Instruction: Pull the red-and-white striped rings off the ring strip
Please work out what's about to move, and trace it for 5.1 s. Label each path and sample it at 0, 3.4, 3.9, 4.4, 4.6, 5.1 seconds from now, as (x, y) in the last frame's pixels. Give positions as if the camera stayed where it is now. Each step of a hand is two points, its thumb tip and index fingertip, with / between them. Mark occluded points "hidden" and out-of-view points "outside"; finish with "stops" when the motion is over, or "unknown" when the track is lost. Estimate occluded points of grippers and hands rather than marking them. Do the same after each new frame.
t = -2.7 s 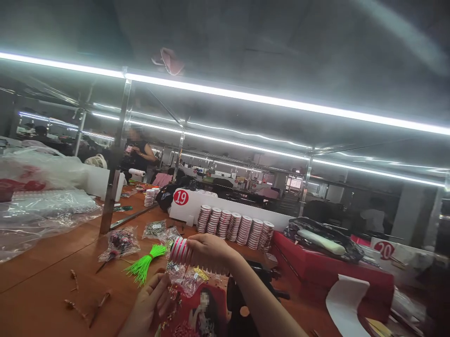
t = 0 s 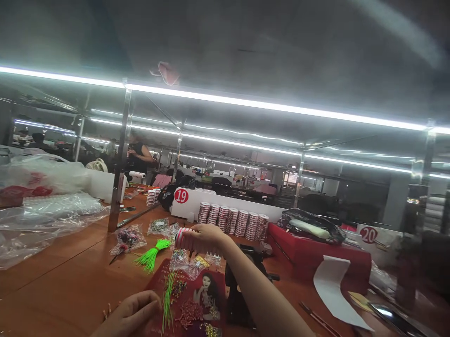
left hand: (163, 299)/(159, 315) (161, 277)/(168, 278) (183, 265)/(182, 265) (170, 267)/(170, 277) (168, 265)/(169, 277) (170, 257)/(165, 270)

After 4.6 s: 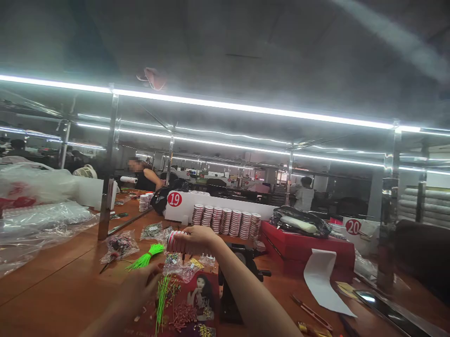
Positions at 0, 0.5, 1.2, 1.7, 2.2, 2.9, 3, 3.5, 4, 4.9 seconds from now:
left hand: (161, 270)/(162, 282) (162, 261)/(157, 275) unknown
right hand: (175, 236)/(183, 238) (175, 236)/(181, 239) (174, 236)/(181, 239) (178, 227)/(185, 236) (182, 223)/(189, 236) (192, 237)/(189, 236) (192, 238)/(188, 237) (194, 231)/(192, 232) (194, 235)/(190, 235) (189, 244)/(188, 242)

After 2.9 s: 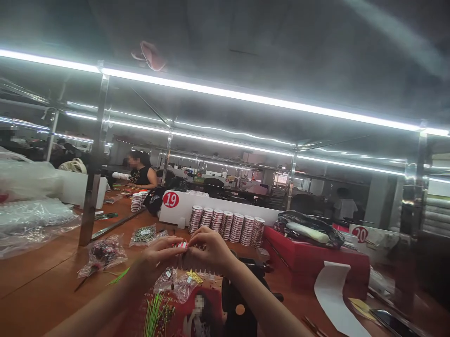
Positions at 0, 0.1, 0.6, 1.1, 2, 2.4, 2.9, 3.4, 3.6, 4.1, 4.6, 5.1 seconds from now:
left hand: (174, 257)/(186, 251) (172, 257)/(186, 252) (174, 253)/(187, 250) (182, 243)/(185, 245) (181, 244)/(188, 245) (183, 242)/(188, 246) (182, 241)/(186, 247) (182, 240)/(185, 249) (183, 241)/(185, 250) (173, 260)/(174, 238) (172, 252)/(177, 238) (175, 258)/(182, 247)
right hand: (190, 251)/(186, 250) (190, 252)/(186, 251) (192, 242)/(190, 244) (192, 248)/(188, 248) (186, 259)/(185, 257) (190, 260)/(187, 261) (190, 261)/(187, 263) (183, 260)/(185, 253) (181, 265)/(184, 254) (191, 246)/(190, 249) (189, 240)/(195, 253) (194, 238)/(195, 248)

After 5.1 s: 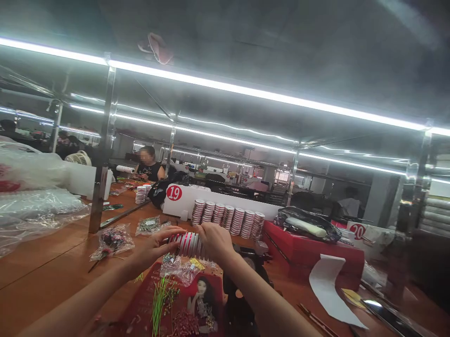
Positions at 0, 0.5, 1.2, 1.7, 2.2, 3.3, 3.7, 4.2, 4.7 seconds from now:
left hand: (182, 243)/(188, 234) (180, 240)/(187, 235) (179, 232)/(187, 230) (178, 232)/(184, 233) (178, 232)/(184, 234) (179, 230)/(184, 232) (179, 229)/(184, 232) (178, 227)/(183, 229) (165, 274)/(167, 274)
right hand: (198, 227)/(200, 236) (195, 228)/(200, 238) (188, 240)/(187, 242) (182, 246)/(182, 253) (187, 234)/(184, 235) (182, 243)/(184, 241) (184, 241)/(184, 244) (187, 249)/(180, 247) (196, 241)/(194, 233)

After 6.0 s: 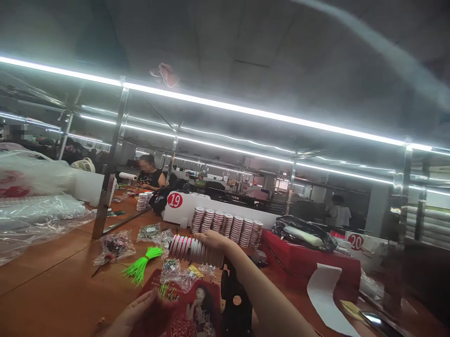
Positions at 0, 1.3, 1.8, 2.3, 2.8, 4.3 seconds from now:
left hand: (154, 287)/(164, 291) (174, 260)/(175, 260) (177, 257)/(177, 260) (178, 259)/(179, 261) (170, 253)/(175, 243) (181, 242)/(191, 239)
right hand: (194, 235)/(202, 246) (196, 233)/(203, 244) (199, 232)/(207, 238) (197, 236)/(199, 247) (193, 238)/(200, 244) (196, 237)/(194, 237)

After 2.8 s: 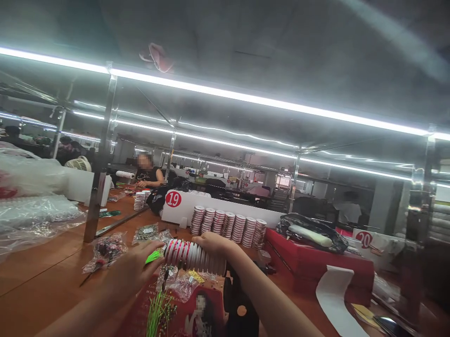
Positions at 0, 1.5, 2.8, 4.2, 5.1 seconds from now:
left hand: (164, 262)/(170, 250) (176, 249)/(188, 245) (176, 244)/(186, 246) (181, 237)/(184, 246) (178, 251)/(179, 237)
right hand: (191, 242)/(198, 249) (195, 241)/(191, 242) (188, 250)/(185, 249) (186, 263)/(182, 262) (196, 257)/(193, 242)

